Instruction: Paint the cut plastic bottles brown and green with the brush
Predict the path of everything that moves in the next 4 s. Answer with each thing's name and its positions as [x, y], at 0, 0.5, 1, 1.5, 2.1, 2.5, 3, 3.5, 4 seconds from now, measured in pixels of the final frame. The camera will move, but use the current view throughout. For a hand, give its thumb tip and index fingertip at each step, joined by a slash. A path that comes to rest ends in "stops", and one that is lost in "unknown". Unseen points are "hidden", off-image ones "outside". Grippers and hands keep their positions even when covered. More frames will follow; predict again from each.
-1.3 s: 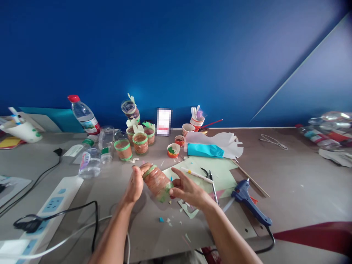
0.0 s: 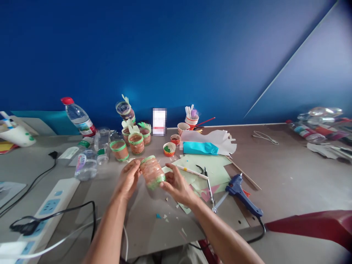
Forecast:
cut plastic bottle painted brown and green: [152, 173] [147, 166] [139, 166] [126, 161] [130, 161] [132, 161] [136, 162] stops
left hand: [140, 160]/[143, 160] [135, 158]/[136, 158] [135, 161]/[134, 162] [124, 163]/[126, 163] [127, 162]/[128, 163] [127, 164]/[131, 160] [130, 163]/[135, 156] [129, 162]/[137, 159] [128, 163]/[134, 161]
right hand: [159, 183]/[164, 166] [188, 156]/[172, 160] [194, 155]/[184, 170] [193, 156]/[180, 167] stops

